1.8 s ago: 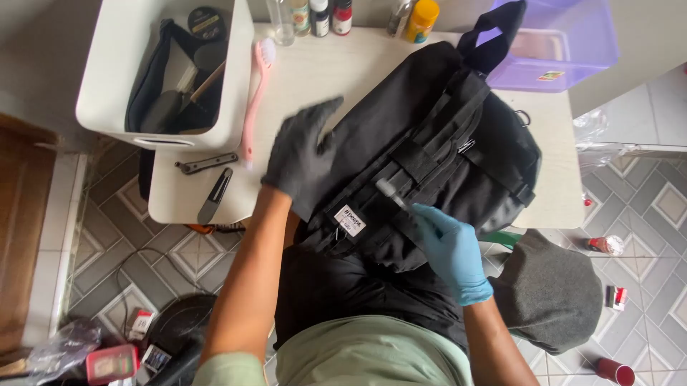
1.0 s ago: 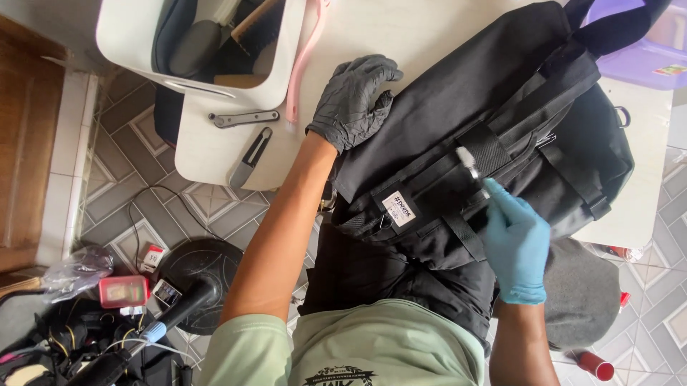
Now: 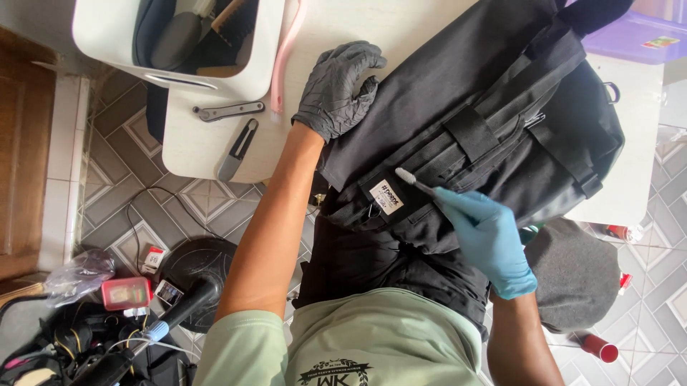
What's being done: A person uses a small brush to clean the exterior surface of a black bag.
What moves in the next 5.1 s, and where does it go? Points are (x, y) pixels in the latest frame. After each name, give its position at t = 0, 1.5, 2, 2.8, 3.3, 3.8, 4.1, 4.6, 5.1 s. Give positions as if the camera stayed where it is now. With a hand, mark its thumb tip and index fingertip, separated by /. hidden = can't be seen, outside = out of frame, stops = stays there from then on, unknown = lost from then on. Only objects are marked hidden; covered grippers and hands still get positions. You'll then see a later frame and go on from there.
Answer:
small toothbrush: (423, 187) (441, 187) outside (487, 150) (456, 172) (458, 175) (464, 179) (517, 154) (481, 158)
black bag: (477, 129) (473, 133) (467, 138) (472, 138) (475, 133) (469, 138) (467, 135) (459, 135) (466, 137)
left hand: (374, 83)/(383, 64) (370, 78)/(382, 58) (364, 81)/(375, 63) (369, 82)/(377, 66) (362, 77)/(375, 58) stops
right hand: (447, 211)/(436, 190) (463, 208)/(458, 195) outside (501, 178)/(498, 154) (473, 199)/(468, 178) (482, 209)/(474, 180) (484, 207)/(478, 185) (522, 185)/(525, 163) (497, 188)/(495, 168)

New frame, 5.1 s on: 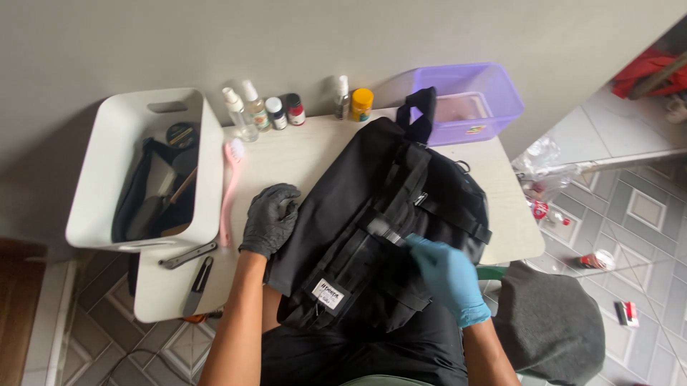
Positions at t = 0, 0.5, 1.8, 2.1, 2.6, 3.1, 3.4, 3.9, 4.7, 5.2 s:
small toothbrush: (394, 237) (386, 261) (397, 222) (395, 219) (384, 241) (398, 239) (405, 242) (425, 227) (389, 266) (393, 263)
right hand: (412, 255)/(407, 241) (410, 278)/(398, 261) (416, 244)/(413, 229) (416, 239)/(410, 224) (408, 256)/(396, 240) (418, 260)/(414, 243) (429, 264)/(422, 248) (443, 257)/(440, 240) (412, 281)/(404, 272) (409, 281)/(405, 292)

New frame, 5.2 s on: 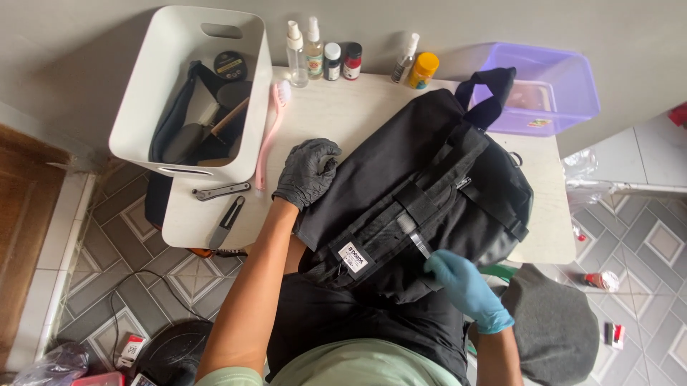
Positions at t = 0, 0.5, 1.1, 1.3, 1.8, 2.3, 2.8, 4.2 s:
small toothbrush: (419, 241) (444, 215) (436, 219) (459, 199) (427, 225) (449, 206) (456, 207) (408, 244)
black bag: (419, 198) (420, 201) (430, 202) (428, 202) (426, 202) (426, 196) (425, 194) (420, 212)
left hand: (331, 166)/(337, 153) (338, 160)/(339, 153) (390, 236)/(395, 206) (394, 243)/(397, 211) (377, 254)/(365, 242) (349, 266)/(336, 256) (346, 261)/(340, 261) (359, 257)/(356, 255)
right hand: (433, 262)/(425, 271) (460, 243)/(452, 229) (460, 238)/(457, 228) (478, 223)/(477, 213) (455, 241)/(447, 232) (460, 230)/(456, 218) (472, 231)/(474, 222) (438, 257)/(420, 246)

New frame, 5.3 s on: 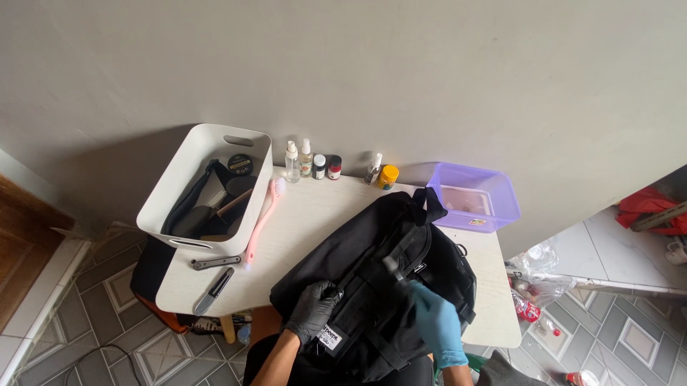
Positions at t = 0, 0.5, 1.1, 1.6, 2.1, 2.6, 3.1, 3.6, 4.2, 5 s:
small toothbrush: (399, 274) (395, 272) (392, 260) (388, 265) (381, 289) (377, 303) (389, 291) (378, 294) (363, 299) (353, 294)
black bag: (381, 282) (382, 273) (380, 268) (381, 271) (382, 271) (383, 276) (384, 276) (386, 275) (387, 266) (387, 258)
left hand: (339, 294)/(341, 296) (340, 287)/(342, 287) (340, 287)/(338, 287) (341, 287)/(343, 289) (340, 291)/(344, 292) (343, 302)/(349, 291) (344, 293)/(350, 275) (324, 321)/(318, 306) (329, 308)/(329, 298) (334, 296)/(331, 292)
right hand: (417, 299)/(412, 283) (413, 292)/(409, 281) (404, 279)/(402, 271) (405, 281)/(402, 274) (403, 302)/(397, 297) (397, 317)/(391, 313) (409, 311)/(404, 300) (400, 310)/(393, 299) (388, 310)/(378, 300) (374, 308)/(370, 299)

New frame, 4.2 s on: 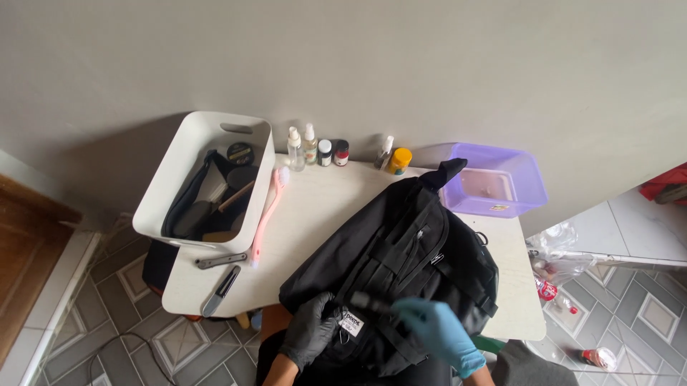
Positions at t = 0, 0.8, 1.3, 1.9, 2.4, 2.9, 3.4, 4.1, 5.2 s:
small toothbrush: (377, 306) (366, 301) (402, 276) (397, 269) (381, 277) (371, 294) (377, 302) (371, 248) (363, 276)
black bag: (399, 268) (400, 260) (405, 266) (400, 257) (404, 256) (399, 250) (405, 258) (391, 218) (393, 245)
left hand: (340, 314)/(340, 304) (345, 303)/(342, 298) (347, 306)/(341, 295) (329, 315)/(328, 304) (332, 297)/(332, 283) (339, 301)/(336, 287) (344, 305)/(337, 293) (337, 270)/(331, 255) (337, 299)/(331, 283)
right hand: (403, 318)/(393, 306) (388, 315)/(384, 305) (416, 297)/(414, 287) (411, 292)/(409, 280) (390, 307)/(382, 295) (396, 304)/(390, 291) (392, 315)/(386, 303) (387, 258)/(384, 248) (385, 296)/(378, 278)

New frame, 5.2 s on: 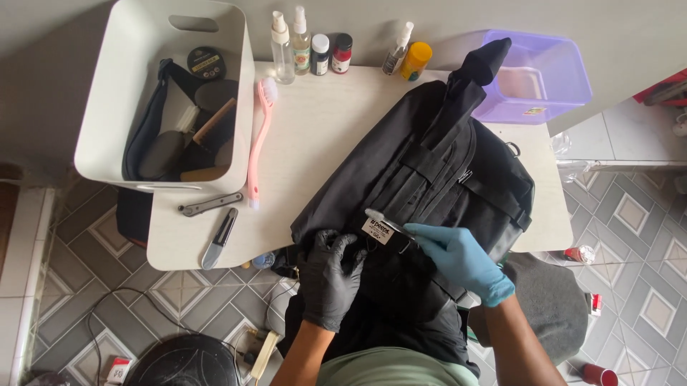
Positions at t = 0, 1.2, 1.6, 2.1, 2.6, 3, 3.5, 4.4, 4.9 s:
small toothbrush: (391, 224) (403, 221) (428, 186) (406, 203) (389, 221) (414, 191) (393, 223) (393, 217) (390, 232)
left hand: (362, 254)/(353, 238) (361, 252)/(346, 234) (354, 252)/(345, 235) (348, 252)/(339, 245) (345, 254)/(342, 250) (342, 257)/(351, 249) (351, 261)/(345, 247) stops
right hand: (421, 246)/(409, 226) (425, 237)/(413, 225) (447, 212)/(440, 195) (427, 230)/(417, 207) (423, 242)/(406, 225) (433, 219)/(425, 197) (417, 240)/(404, 222) (419, 235)/(405, 218) (415, 252)/(403, 235)

